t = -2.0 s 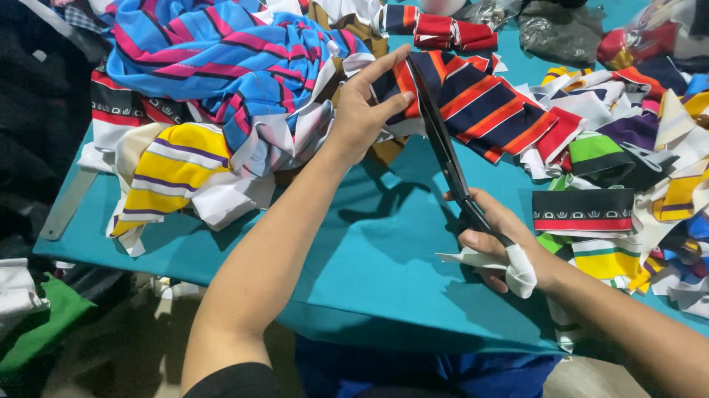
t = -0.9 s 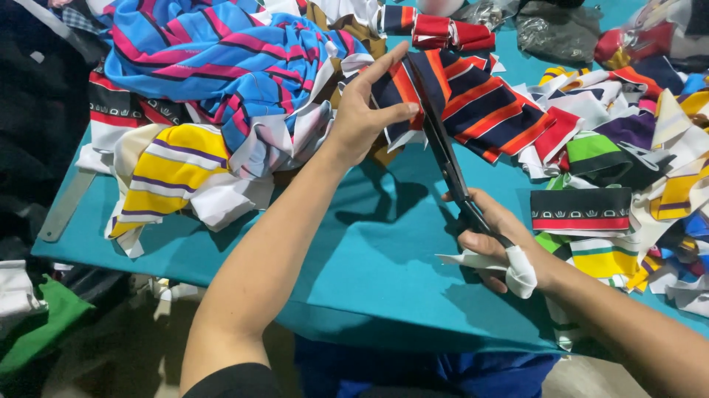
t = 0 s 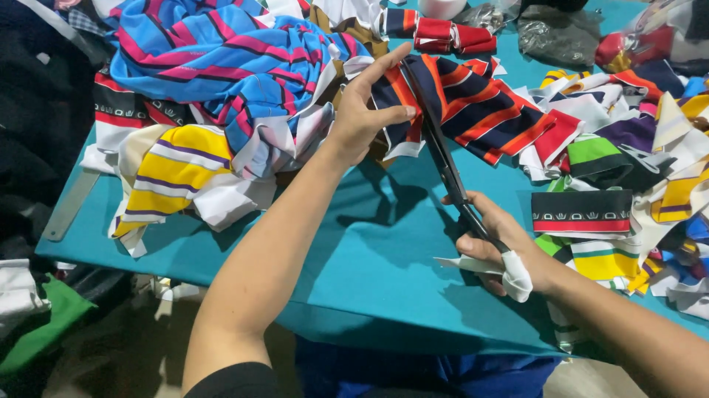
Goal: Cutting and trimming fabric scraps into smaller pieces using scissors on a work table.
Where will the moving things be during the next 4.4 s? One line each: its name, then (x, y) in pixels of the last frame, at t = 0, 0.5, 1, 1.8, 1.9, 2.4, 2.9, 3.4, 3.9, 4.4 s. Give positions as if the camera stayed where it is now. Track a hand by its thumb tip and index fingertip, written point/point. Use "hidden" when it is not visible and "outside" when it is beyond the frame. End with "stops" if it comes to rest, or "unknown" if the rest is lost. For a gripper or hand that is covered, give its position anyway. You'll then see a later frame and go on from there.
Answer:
left hand: (413, 107)/(406, 48) (393, 77)/(398, 51) (416, 107)/(408, 51) (409, 94)/(408, 55) (410, 96)/(406, 51) (419, 111)/(410, 52) (411, 99)/(405, 52) (420, 112)/(408, 52) (415, 108)/(408, 57) (407, 95)/(405, 53)

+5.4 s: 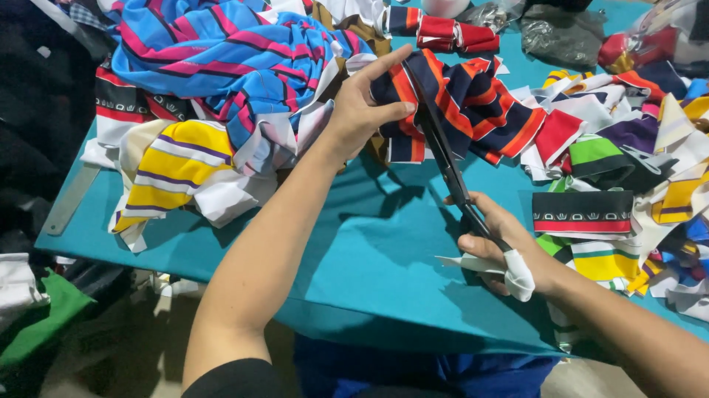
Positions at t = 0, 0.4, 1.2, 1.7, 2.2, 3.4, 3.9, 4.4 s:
large black fabric scissors: (453, 179) (453, 179) (457, 178) (458, 179) (458, 180) (569, 115) (563, 85) (530, 89)
left hand: (413, 104)/(410, 52) (419, 111)/(412, 51) (432, 129)/(417, 51) (435, 135)/(421, 53) (425, 110)/(416, 54) (404, 104)/(415, 79) (403, 108)/(419, 84) (394, 94)/(411, 85)
right hand: (461, 241)/(445, 205) (458, 238)/(443, 205) (463, 236)/(448, 202) (459, 237)/(449, 204) (455, 239)/(448, 198) (568, 188)/(604, 130) (514, 144)/(555, 91) (522, 146)/(550, 96)

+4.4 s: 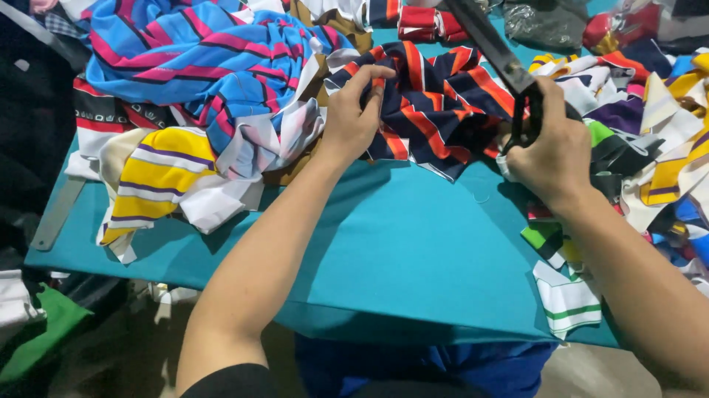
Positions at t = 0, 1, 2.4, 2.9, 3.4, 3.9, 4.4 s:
large black fabric scissors: (514, 75) (497, 89) (533, 81) (582, 84) (576, 92) (510, 88) (530, 81)
navy and orange striped fabric: (434, 106) (436, 107) (456, 123) (467, 143) (480, 145) (460, 130) (464, 141)
left hand: (376, 89)/(393, 78) (402, 119)/(407, 88) (440, 179)/(436, 176) (466, 80)/(440, 48) (442, 93)/(412, 104) (421, 90)/(401, 69) (430, 129)/(450, 108)
right hand: (509, 134)/(534, 81) (502, 152)/(523, 95) (501, 130)/(540, 83) (525, 125)/(583, 79) (516, 133)/(566, 91) (485, 145)/(517, 96) (494, 138)/(530, 90)

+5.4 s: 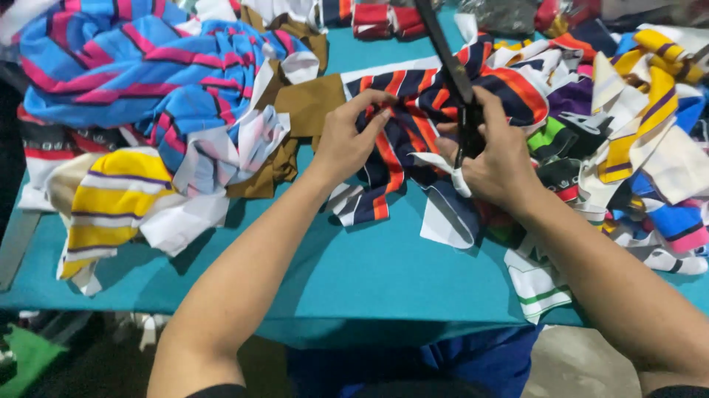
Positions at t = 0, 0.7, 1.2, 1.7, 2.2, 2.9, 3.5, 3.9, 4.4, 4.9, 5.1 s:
large black fabric scissors: (459, 83) (460, 104) (525, 63) (526, 71) (511, 97) (458, 107) (472, 118) (518, 82) (439, 125) (452, 158) (447, 162)
navy and orange striped fabric: (427, 127) (428, 135) (445, 117) (444, 101) (431, 109) (435, 105) (433, 119) (428, 115) (427, 110) (403, 110) (397, 107)
left hand: (391, 111)/(401, 96) (380, 123)/(398, 89) (371, 94)/(375, 91) (363, 55)/(342, 7) (396, 118)/(385, 131) (414, 135)/(426, 111) (396, 136)/(421, 131) (394, 137)/(418, 132) (390, 117)/(398, 96) (348, 86)/(344, 52) (336, 82)/(327, 46)
right hand: (436, 141)/(465, 89) (442, 162)/(458, 110) (483, 113)/(526, 68) (485, 122)/(526, 77) (463, 152)/(507, 98) (436, 190)/(452, 123) (472, 186)/(493, 129) (480, 158)/(508, 84) (478, 186)/(435, 158) (532, 195)/(471, 164) (535, 193)/(473, 166)

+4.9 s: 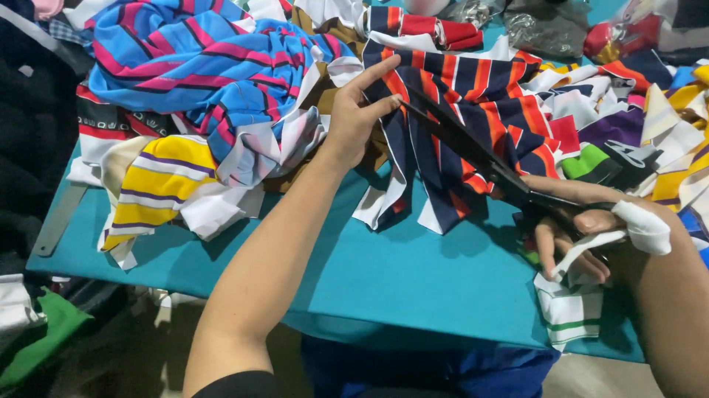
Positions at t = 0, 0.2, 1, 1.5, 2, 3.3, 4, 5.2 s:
large black fabric scissors: (498, 175) (492, 178) (507, 166) (486, 178) (462, 173) (443, 154) (445, 158) (446, 161)
left hand: (398, 93)/(397, 59) (387, 88)/(381, 51) (381, 88)/(372, 47) (413, 108)/(402, 55) (430, 122)/(407, 59) (413, 115)/(384, 55) (417, 117)/(391, 55) (409, 102)/(390, 49)
right hand: (580, 221)/(518, 183) (583, 219)/(518, 185) (593, 214)/(524, 188) (566, 220)/(499, 190) (501, 228)/(449, 195) (470, 201)/(447, 196) (466, 209)/(439, 196) (457, 218)/(439, 200)

